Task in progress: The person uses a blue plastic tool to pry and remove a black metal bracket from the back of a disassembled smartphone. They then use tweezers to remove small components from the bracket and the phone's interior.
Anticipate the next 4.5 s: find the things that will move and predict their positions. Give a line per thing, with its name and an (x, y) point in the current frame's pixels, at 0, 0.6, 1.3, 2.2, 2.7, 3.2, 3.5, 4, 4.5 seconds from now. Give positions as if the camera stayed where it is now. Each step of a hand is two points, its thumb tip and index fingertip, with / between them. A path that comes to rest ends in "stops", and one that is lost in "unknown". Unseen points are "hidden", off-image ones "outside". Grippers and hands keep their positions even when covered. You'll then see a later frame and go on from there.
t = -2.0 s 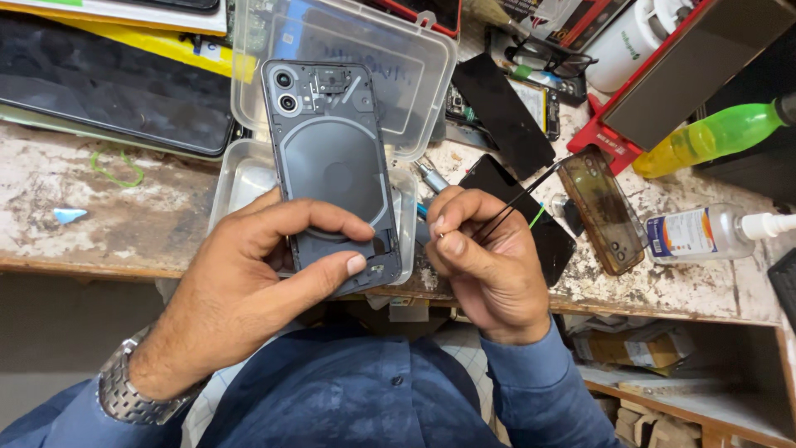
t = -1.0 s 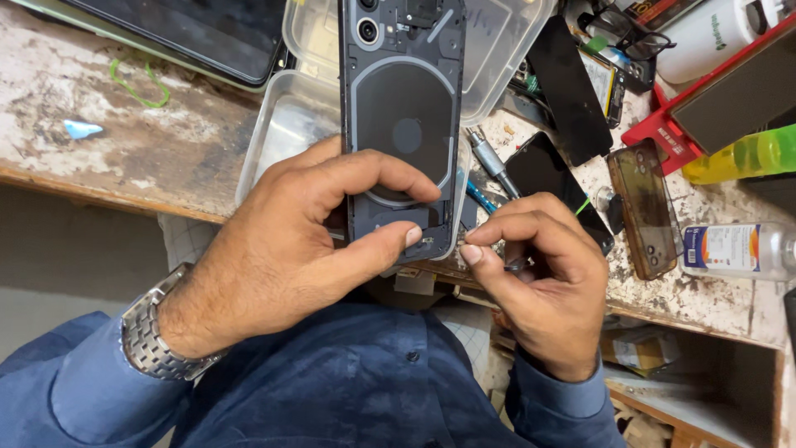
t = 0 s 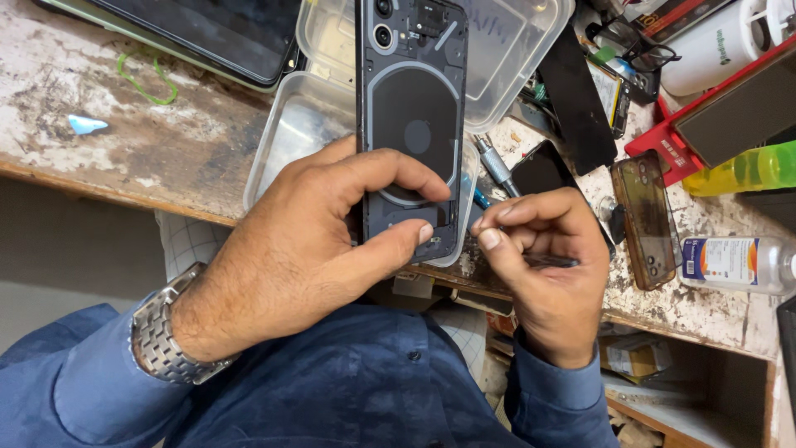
dark smartphone with back removed: (412, 127) (413, 129) (420, 144) (418, 125) (412, 131) (413, 133) (411, 132) (412, 132) (418, 128)
black tweezers: (547, 260) (555, 254) (580, 258) (551, 245) (498, 239) (477, 246) (467, 246) (469, 244) (484, 236)
tiny metal bracket: (474, 228) (470, 234) (500, 245) (475, 244) (437, 237) (430, 236) (427, 237) (430, 234) (439, 231)
left hand: (424, 234)/(434, 195) (427, 234)/(435, 194) (388, 225)/(411, 179) (427, 229)/(437, 188) (427, 226)/(435, 183) (426, 226)/(433, 184) (425, 225)/(432, 183) (425, 225)/(433, 182) (430, 226)/(443, 182)
right hand: (489, 235)/(512, 222) (482, 242)/(487, 228) (511, 247)/(518, 235) (483, 249)/(490, 238) (449, 242)/(453, 232) (445, 244)/(445, 229) (448, 243)/(447, 227) (449, 246)/(449, 228) (452, 236)/(453, 228)

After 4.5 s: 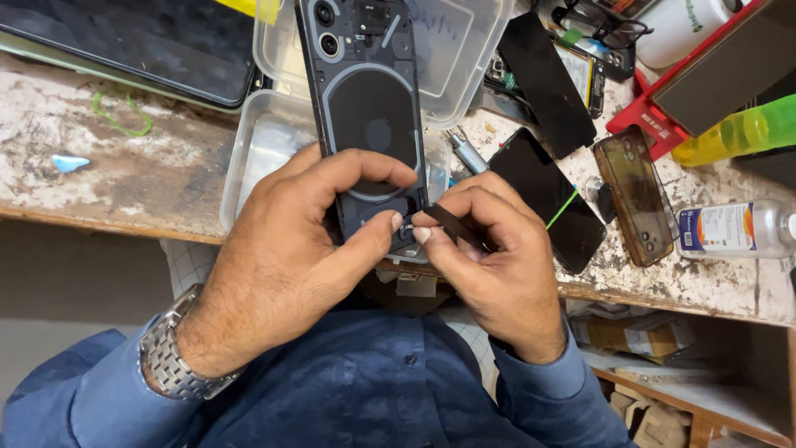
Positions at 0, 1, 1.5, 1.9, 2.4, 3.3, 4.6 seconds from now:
dark smartphone with back removed: (369, 127) (366, 122) (365, 121) (364, 123) (361, 124) (380, 57) (350, 315)
black tweezers: (455, 227) (526, 201) (552, 199) (549, 198) (555, 192) (509, 223) (511, 272)
tiny metal bracket: (410, 227) (453, 210) (460, 217) (459, 217) (465, 214) (422, 210) hidden
left hand: (393, 222)/(403, 177) (391, 220)/(402, 177) (392, 220)/(402, 178) (390, 219)/(403, 176) (390, 220)/(401, 178) (442, 164)/(432, 82) (431, 280)/(386, 258)
right hand: (423, 230)/(423, 222) (465, 211)/(465, 193) (475, 220)/(472, 204) (473, 220)/(472, 201) (482, 214)/(480, 204) (434, 221)/(436, 210) (470, 305)/(464, 301)

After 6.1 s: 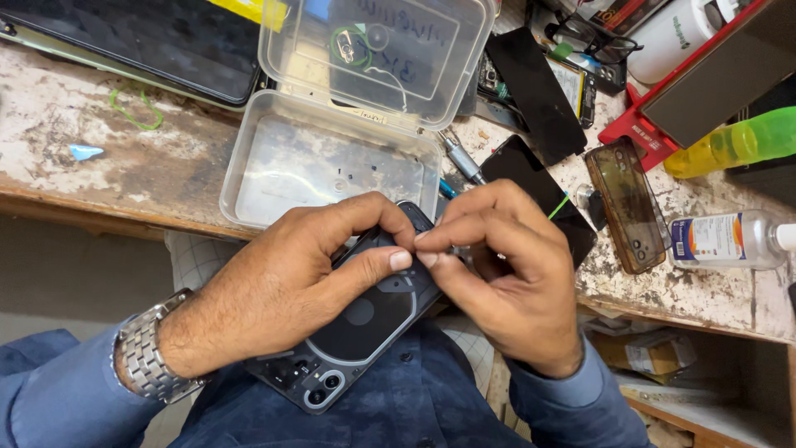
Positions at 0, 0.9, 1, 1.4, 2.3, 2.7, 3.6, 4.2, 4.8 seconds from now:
dark smartphone with back removed: (354, 309) (353, 316) (354, 316) (357, 315) (366, 320) (372, 325) (378, 318) (387, 306) (392, 308)
black tweezers: (479, 256) (448, 271) (448, 270) (450, 260) (480, 232) (496, 240) (502, 221) (496, 226) (536, 184)
tiny metal bracket: hidden hidden hidden hidden (438, 235) (449, 238) (452, 229) (446, 223) (487, 218)
left hand: (404, 260)/(407, 251) (405, 260)/(408, 264) (403, 261)/(404, 266) (407, 261)/(406, 263) (400, 250)/(421, 192) (401, 251)/(426, 197) (408, 250)/(425, 183) (413, 249)/(421, 176) (411, 256)/(420, 184)
right hand: (432, 255)/(428, 237) (427, 260)/(428, 243) (425, 259)/(428, 242) (428, 257)/(433, 242) (447, 241)/(457, 231) (455, 246)/(465, 238) (457, 239)/(467, 223) (454, 233)/(464, 222) (499, 223)/(491, 215)

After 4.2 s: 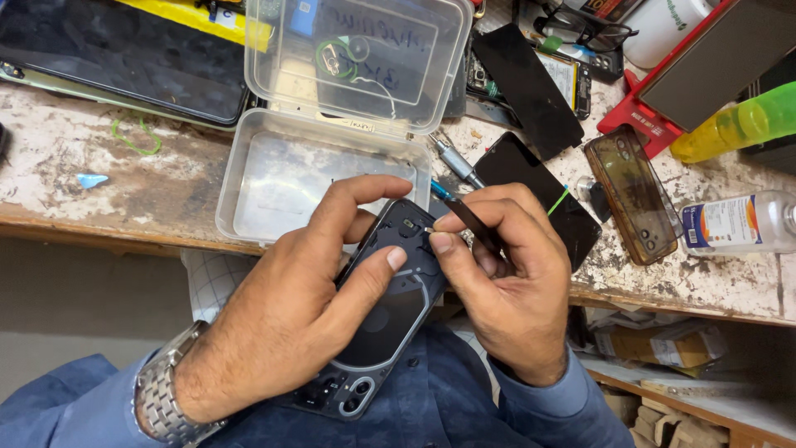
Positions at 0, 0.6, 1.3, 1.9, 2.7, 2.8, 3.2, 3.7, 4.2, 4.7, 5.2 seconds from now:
black tweezers: (478, 229) (515, 185) (500, 229) (436, 226) (416, 225) (414, 225) (406, 225) (452, 228) (473, 232) (474, 226) (471, 241)
tiny metal bracket: (429, 229) (469, 222) (437, 232) (406, 229) (401, 226) (400, 226) (401, 225) (407, 229) hidden hidden hidden
left hand: (394, 257)/(400, 184) (392, 263)/(399, 192) (390, 265)/(396, 193) (389, 263)/(392, 191) (387, 262)/(386, 190) (387, 262)/(387, 189) (390, 265)/(386, 188) (393, 266)/(391, 191) (394, 269)/(394, 196) (394, 272)/(398, 201) (388, 254)/(389, 227)
right hand: (437, 238)/(446, 227) (481, 225)/(474, 218) (447, 241)/(455, 228) (421, 237)/(430, 219) (416, 237)/(426, 222) (415, 238)/(426, 223) (414, 238)/(422, 222) (420, 236)/(429, 227) (429, 240)/(441, 216) (438, 243)/(439, 212) (427, 258)/(433, 235)

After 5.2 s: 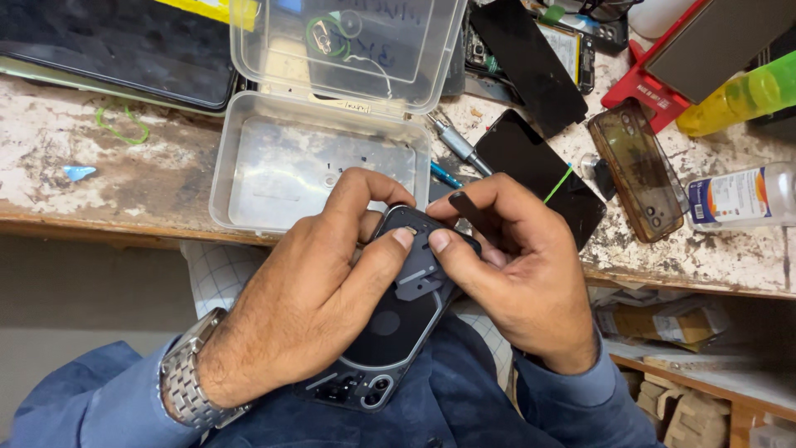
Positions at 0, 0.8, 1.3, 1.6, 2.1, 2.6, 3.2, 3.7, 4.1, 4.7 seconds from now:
black tweezers: (480, 221) (501, 217) (580, 199) (554, 206) (549, 197) (537, 195) (530, 188) (515, 182) (539, 177) (612, 203)
left hand: (396, 236)/(397, 209) (390, 234)/(393, 222) (397, 236)/(400, 221) (403, 235)/(402, 215) (405, 235)/(405, 216) (403, 237)/(402, 215) (405, 239)/(405, 221) (402, 243)/(404, 221) (399, 239)/(404, 221) (400, 235)/(411, 216)
right hand: (436, 240)/(441, 216) (474, 223)/(453, 218) (537, 216)/(543, 188) (494, 228)/(518, 204) (491, 220)/(515, 197) (493, 213)/(510, 187) (488, 208)/(501, 182) (482, 202)/(507, 165) (508, 193)/(534, 164) (561, 210)/(605, 187)

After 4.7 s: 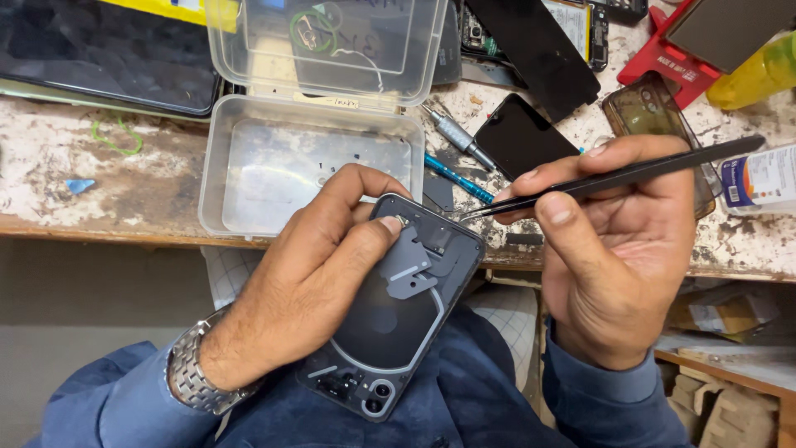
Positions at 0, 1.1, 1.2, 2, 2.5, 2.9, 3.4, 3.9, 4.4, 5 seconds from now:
dark smartphone with back removed: (389, 309) (394, 311) (396, 309) (387, 303) (408, 306) (404, 305) (392, 303) stops
black tweezers: (609, 179) (643, 194) (642, 193) (629, 203) (611, 202) (577, 226) (538, 297) (509, 312) (525, 308) (522, 309)
left hand: (389, 226)/(403, 206) (389, 218)/(410, 207) (392, 222)/(410, 208) (400, 229)/(402, 199) (408, 251)/(395, 218) (409, 232)/(410, 203) (397, 228)/(398, 204) stops
right hand: (555, 190)/(602, 163) (586, 201)/(627, 180) (587, 201)/(626, 180) (579, 210)/(615, 196) (570, 207)/(606, 190) (513, 234)/(567, 214) (486, 276)/(546, 276) (451, 280)/(503, 286) (468, 271)/(524, 279) (460, 274)/(515, 279)

